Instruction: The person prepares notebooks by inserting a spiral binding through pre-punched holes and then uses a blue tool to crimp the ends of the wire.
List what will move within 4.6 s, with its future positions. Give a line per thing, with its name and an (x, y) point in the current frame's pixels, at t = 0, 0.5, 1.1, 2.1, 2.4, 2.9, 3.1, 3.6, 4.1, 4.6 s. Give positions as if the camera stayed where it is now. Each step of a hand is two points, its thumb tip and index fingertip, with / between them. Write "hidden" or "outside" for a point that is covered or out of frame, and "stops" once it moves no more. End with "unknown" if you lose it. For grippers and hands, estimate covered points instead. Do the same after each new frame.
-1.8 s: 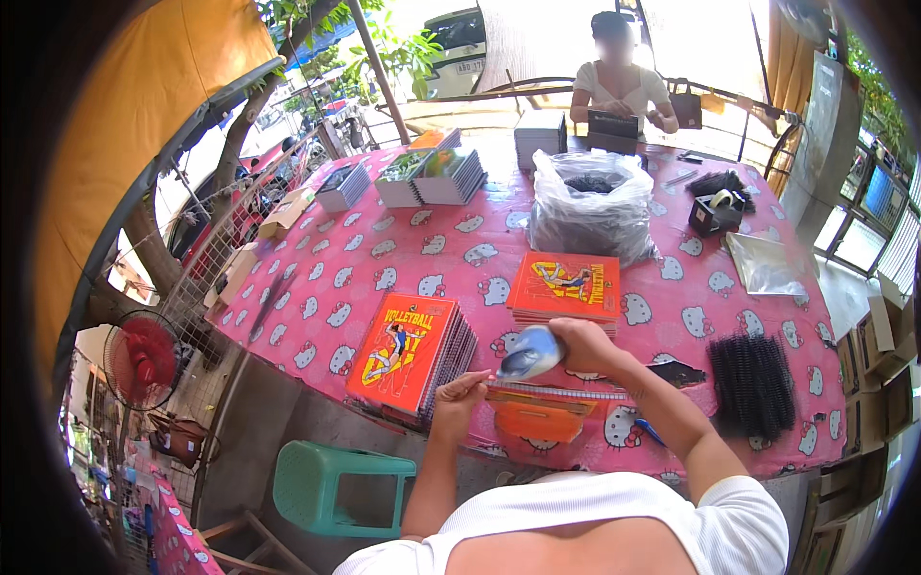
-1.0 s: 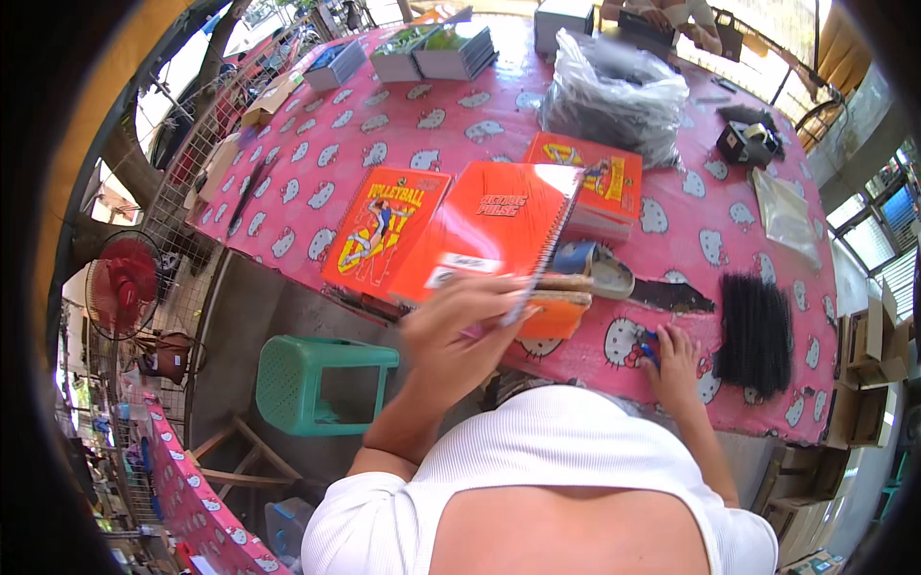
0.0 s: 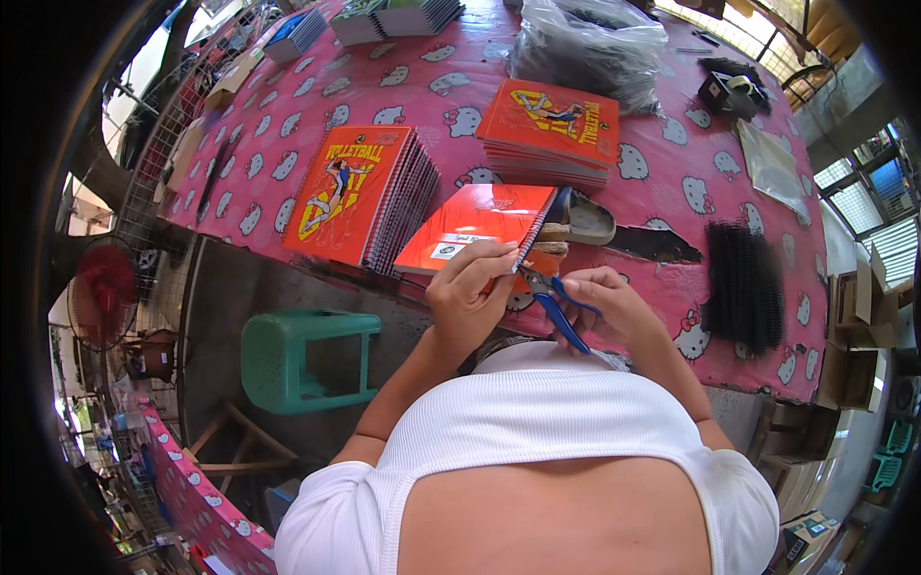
blue-handled pliers: (557, 302) (630, 303) stops
orange volleyball notebook: (481, 230) (480, 223) (345, 209) (349, 187) stops
orange volleyball notebook: (551, 121) (551, 121) (551, 121) (551, 121) (558, 115) (581, 199) (575, 233) (555, 222) (523, 240) (522, 231)
left hand: (512, 262)/(510, 248) (518, 259)/(514, 247) (263, 257)/(288, 222) (366, 245)/(361, 205) (539, 270)/(544, 234) (492, 205)/(486, 185) (490, 227)/(487, 215) (471, 231)/(462, 218) (469, 228)/(438, 200) (457, 199)/(422, 173)
right hand: (563, 287)/(550, 288) (558, 269)/(569, 218) (381, 163)/(377, 135) (597, 111)/(618, 106) (602, 152)/(610, 148) (616, 237)/(625, 221) (597, 254)/(609, 241) (581, 237)/(589, 226) (552, 297)/(580, 236) (702, 235)/(710, 235)

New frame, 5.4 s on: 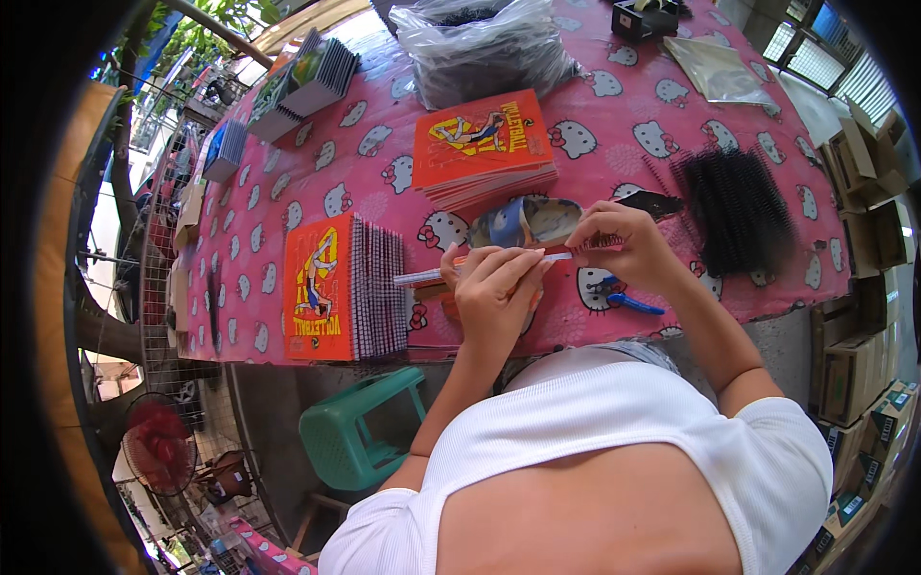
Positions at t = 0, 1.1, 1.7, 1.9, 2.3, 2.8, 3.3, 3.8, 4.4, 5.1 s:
blue slipper: (525, 223) (525, 223) (607, 159) (599, 180) (526, 205) (522, 169) (454, 220) (490, 216) (528, 212) (528, 212)
blue-handled pliers: (627, 296) (627, 296) (627, 296) (627, 296) (627, 296) (627, 296) (627, 296) (627, 296) (549, 311) (609, 295)
orange volleyball notebook: (482, 272) (482, 273) (480, 276) (482, 274) (491, 262) (501, 264) (498, 258) (430, 279) (459, 264) (300, 277)
black spiral coil: (612, 241) (610, 243) (591, 246) (581, 253) (540, 247) (495, 254) (496, 254) (425, 265) (514, 259) hidden
left hand: (543, 264)/(537, 255) (534, 267)/(521, 247) (537, 266)/(518, 256) (540, 274)/(521, 263) (497, 268)/(470, 258) (457, 269)/(420, 258) (425, 284)/(408, 262) (381, 289)/(354, 298) (513, 308)/(501, 299) (263, 337)/(270, 349)
right hand: (580, 253)/(572, 242) (579, 285)/(576, 268) (572, 213)/(566, 187) (590, 221)/(575, 188) (557, 220)/(530, 192) (511, 217)/(483, 190) (487, 225)/(457, 207) (595, 272)/(593, 224) (555, 328)/(547, 291) (585, 273)/(585, 237)

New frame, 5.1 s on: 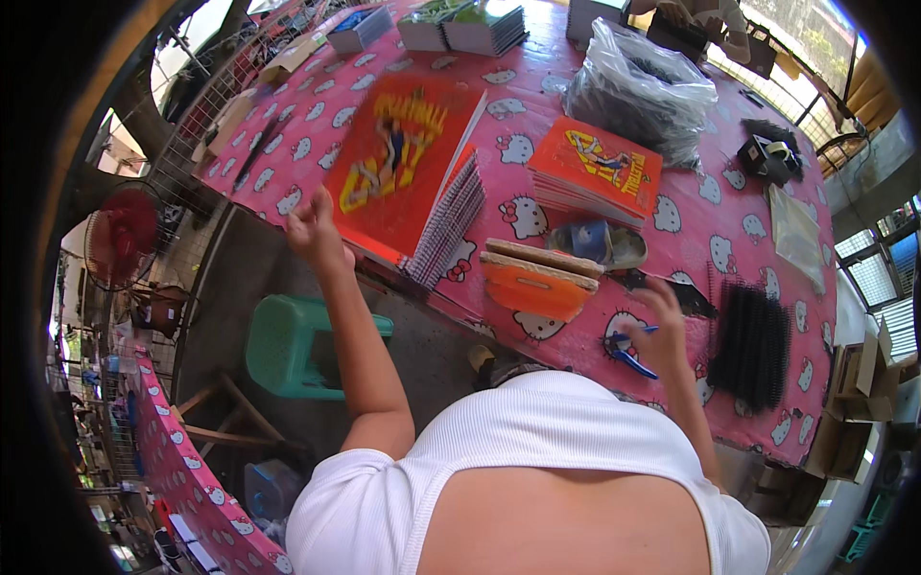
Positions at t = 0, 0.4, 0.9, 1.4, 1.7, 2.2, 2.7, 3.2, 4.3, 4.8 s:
orange volleyball notebook: (403, 161) (396, 189) stops
orange volleyball notebook: (597, 164) (599, 162) (612, 216) (551, 274) (550, 271) (560, 263) (551, 257) stops
black spiral coil: hidden hidden hidden hidden hidden (713, 314) (674, 308) stops
left hand: (318, 190)/(314, 206) (323, 204)/(320, 197) (523, 210)/(514, 196) (529, 264)/(481, 215) (505, 223)/(492, 203) (596, 272)/(585, 215) (608, 290)/(607, 277) (610, 290)/(603, 283) (600, 286)/(598, 283) (597, 288)/(597, 285)
right hand: (621, 320)/(638, 292) (636, 183)/(646, 193) (641, 264)/(648, 240) (574, 320)/(603, 280) (688, 292)/(707, 284) (681, 276)/(687, 257) (631, 278)/(634, 267) (624, 294)/(623, 282) (615, 288)/(629, 275) (610, 286)/(623, 276)

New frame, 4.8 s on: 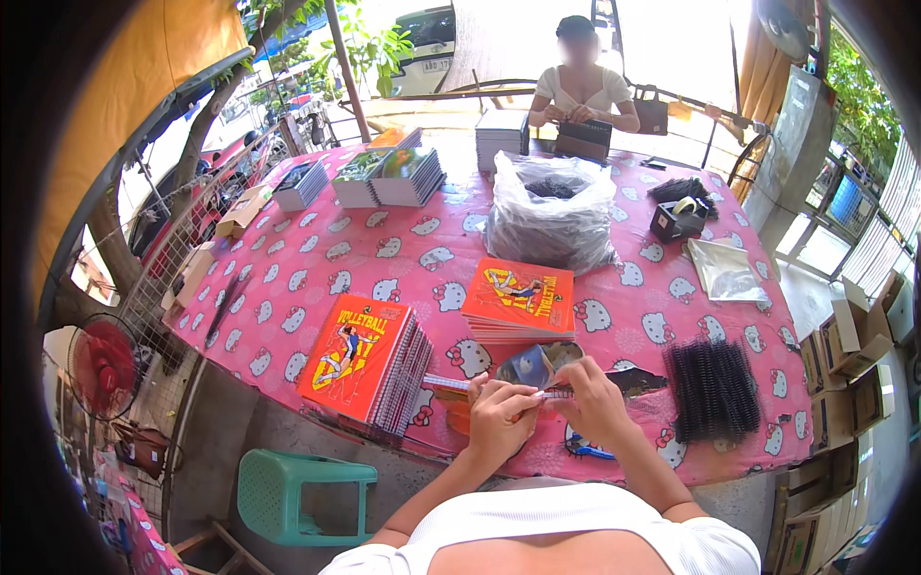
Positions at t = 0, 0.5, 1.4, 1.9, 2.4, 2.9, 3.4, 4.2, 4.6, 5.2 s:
blue slipper: (540, 364) (540, 364) (579, 348) (542, 348) (495, 347) (488, 332) (510, 357) stops
orange volleyball notebook: (486, 391) (492, 399) (503, 396) (495, 397) (498, 389) (495, 389) (507, 385) (506, 396) (496, 394) (521, 393)
black spiral coil: (604, 397) (603, 413) (576, 397) (530, 390) (511, 379) (504, 381) (509, 375) hidden hidden (536, 378)
left hand: (538, 404)/(537, 401) (536, 410)/(532, 396) (520, 398)/(504, 380) (480, 386)/(458, 367) (473, 383)/(447, 359) (445, 380)/(436, 357) (478, 380)/(468, 374) (476, 385)/(470, 366) (469, 390)/(463, 371) (464, 389)/(460, 377)
right hand: (548, 399)/(557, 387) (558, 398)/(560, 376) (569, 374)/(563, 342) (536, 370)/(524, 341) (523, 360)/(510, 331) (500, 355)/(492, 324) (511, 353)/(543, 283) (492, 417)/(501, 388) (480, 415)/(495, 395) (466, 390)/(467, 377)

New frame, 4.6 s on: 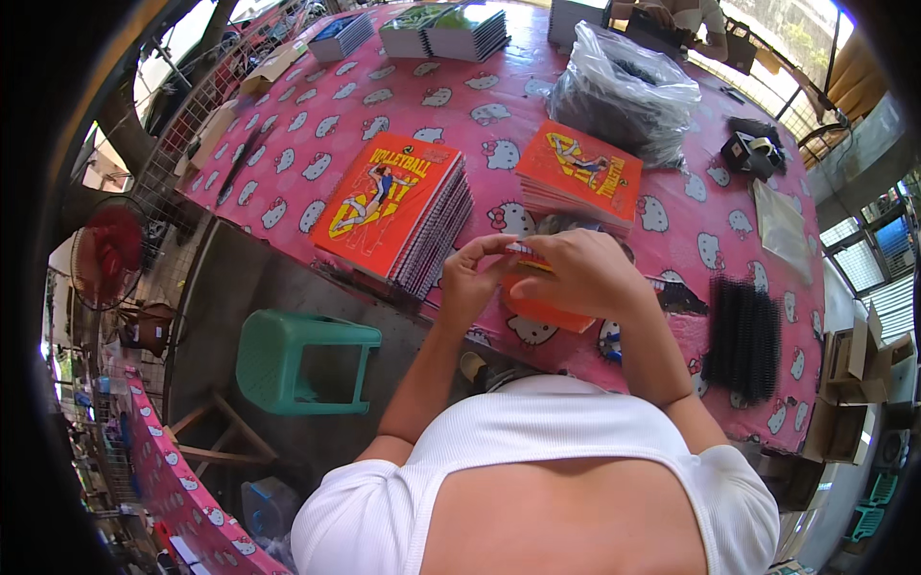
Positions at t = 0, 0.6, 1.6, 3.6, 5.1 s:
orange volleyball notebook: (554, 267) (583, 273) (389, 199) stops
orange volleyball notebook: (581, 168) (581, 168) (581, 168) (555, 270) (557, 267)
black spiral coil: hidden (595, 262) (428, 230) hidden hidden
left hand: (515, 259)/(513, 235) (508, 256)/(507, 241) (286, 234)/(318, 206) (614, 298)/(632, 256) (614, 292)/(611, 278)
right hand: (526, 290)/(545, 269) (516, 256)/(521, 242) (447, 146)/(453, 135) (673, 299)/(680, 276) (641, 293)/(652, 284)

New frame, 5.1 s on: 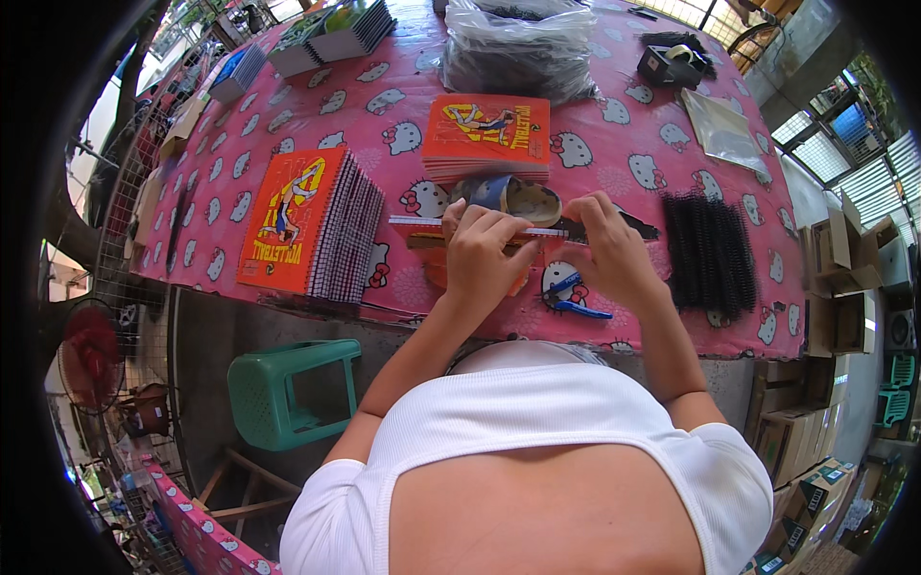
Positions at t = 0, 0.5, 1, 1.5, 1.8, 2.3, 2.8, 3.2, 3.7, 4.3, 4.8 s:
blue slipper: (505, 200) (505, 200) (499, 197) (607, 182) (555, 201) (496, 192) (480, 160) (531, 211) stops
blue-handled pliers: (571, 298) (571, 298) (571, 298) (571, 298) (571, 298) (571, 298) (571, 298) (571, 298) (569, 291) (512, 304) (581, 304)
orange volleyball notebook: (478, 233) (478, 233) (479, 241) (479, 239) (487, 240) (502, 238) (493, 231) (503, 234) (438, 231) (443, 228) (287, 221)
black spiral coil: (604, 239) (612, 246) (593, 246) (574, 242) (545, 239) (536, 227) (487, 219) (497, 223) (490, 240) (493, 226) hidden
left hand: (533, 243)/(525, 229) (530, 245)/(525, 229) (516, 247)/(505, 234) (520, 244)/(506, 231) (484, 234)/(464, 214) (460, 232)/(437, 210) (422, 220)/(402, 203) (422, 220)/(411, 205) (484, 287)/(481, 275) (464, 273)/(460, 263) (222, 263)/(218, 271)
right hand: (562, 237)/(571, 224) (558, 237)/(564, 224) (542, 224)/(536, 200) (584, 208)/(577, 180) (563, 212)/(551, 180) (541, 198)/(520, 168) (494, 197)/(476, 170) (545, 233)/(551, 195) (559, 306)/(566, 276) (519, 277)/(499, 298) (575, 216)/(587, 192)

